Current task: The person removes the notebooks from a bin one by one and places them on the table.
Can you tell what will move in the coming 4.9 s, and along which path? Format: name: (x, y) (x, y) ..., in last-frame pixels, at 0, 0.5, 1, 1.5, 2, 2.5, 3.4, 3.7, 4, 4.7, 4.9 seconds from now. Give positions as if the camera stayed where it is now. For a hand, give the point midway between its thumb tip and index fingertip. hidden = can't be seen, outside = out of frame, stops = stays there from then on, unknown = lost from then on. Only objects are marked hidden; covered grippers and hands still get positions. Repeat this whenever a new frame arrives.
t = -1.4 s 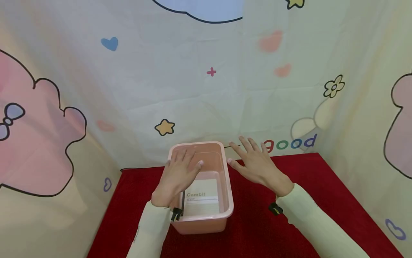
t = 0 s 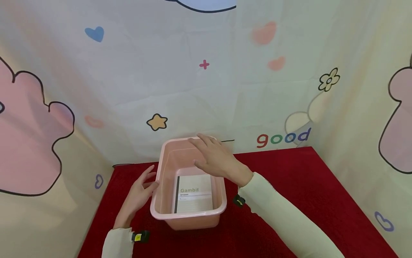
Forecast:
right hand: (195, 149) (186, 148) (184, 151) (183, 162) (183, 167) (185, 176) (183, 174) (182, 173) (178, 171) (175, 165) (175, 162)

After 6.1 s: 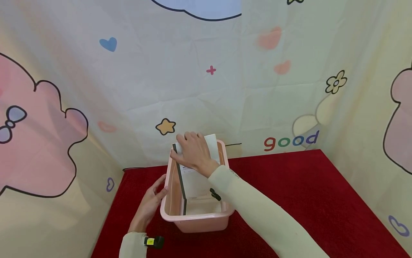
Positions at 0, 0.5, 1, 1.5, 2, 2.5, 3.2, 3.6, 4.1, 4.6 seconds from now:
white Gambit notebook with dark spine: (200, 172) (199, 154) (213, 140) (249, 139) (267, 150) (263, 163) (260, 174) (258, 173) (257, 174) (254, 175)
right hand: (182, 146) (182, 132) (196, 117) (234, 114) (252, 127) (248, 141) (243, 152) (241, 149) (238, 149) (237, 152)

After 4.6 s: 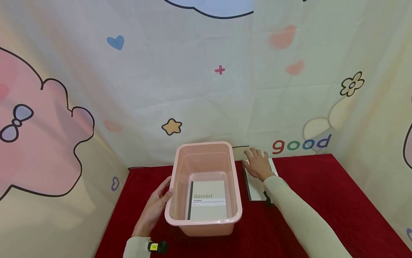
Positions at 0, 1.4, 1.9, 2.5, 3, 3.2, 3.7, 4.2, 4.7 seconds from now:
right hand: (244, 154) (246, 143) (236, 137) (208, 133) (194, 142) (194, 144) (191, 152) (193, 166) (197, 178)

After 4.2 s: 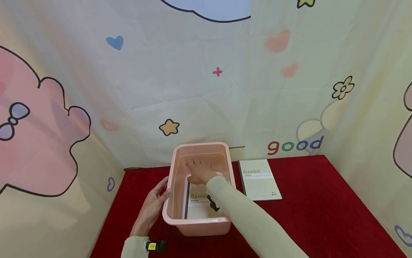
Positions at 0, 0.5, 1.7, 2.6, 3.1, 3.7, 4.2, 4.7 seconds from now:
white Gambit notebook with dark spine: (203, 201) (203, 201) (204, 201) (204, 197) (206, 190) (205, 176) (203, 162) (208, 148)
right hand: (190, 166) (194, 178) (196, 181) (189, 175) (190, 163) (189, 151) (188, 143) (194, 128)

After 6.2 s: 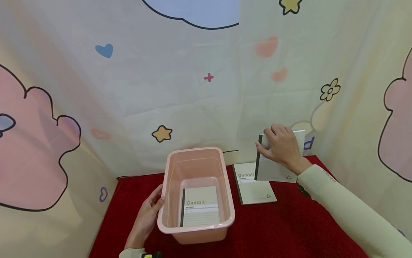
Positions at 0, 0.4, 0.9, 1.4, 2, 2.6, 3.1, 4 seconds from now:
white Gambit notebook with dark spine: (279, 158) (295, 167) (301, 179) (299, 179) (293, 179) (287, 182) stops
right hand: (261, 139) (276, 150) (278, 160) (276, 157) (269, 154) (263, 154) (259, 149) (239, 143)

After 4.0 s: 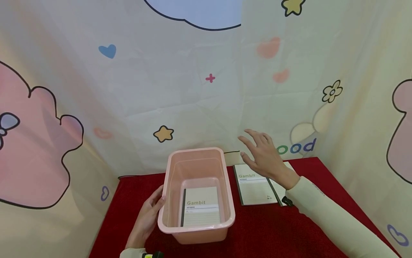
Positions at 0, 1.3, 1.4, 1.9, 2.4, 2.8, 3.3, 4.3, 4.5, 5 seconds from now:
right hand: (240, 144) (192, 143) (189, 143) (185, 157) (191, 169) (190, 179) (190, 184) (190, 186) (187, 183) (185, 183)

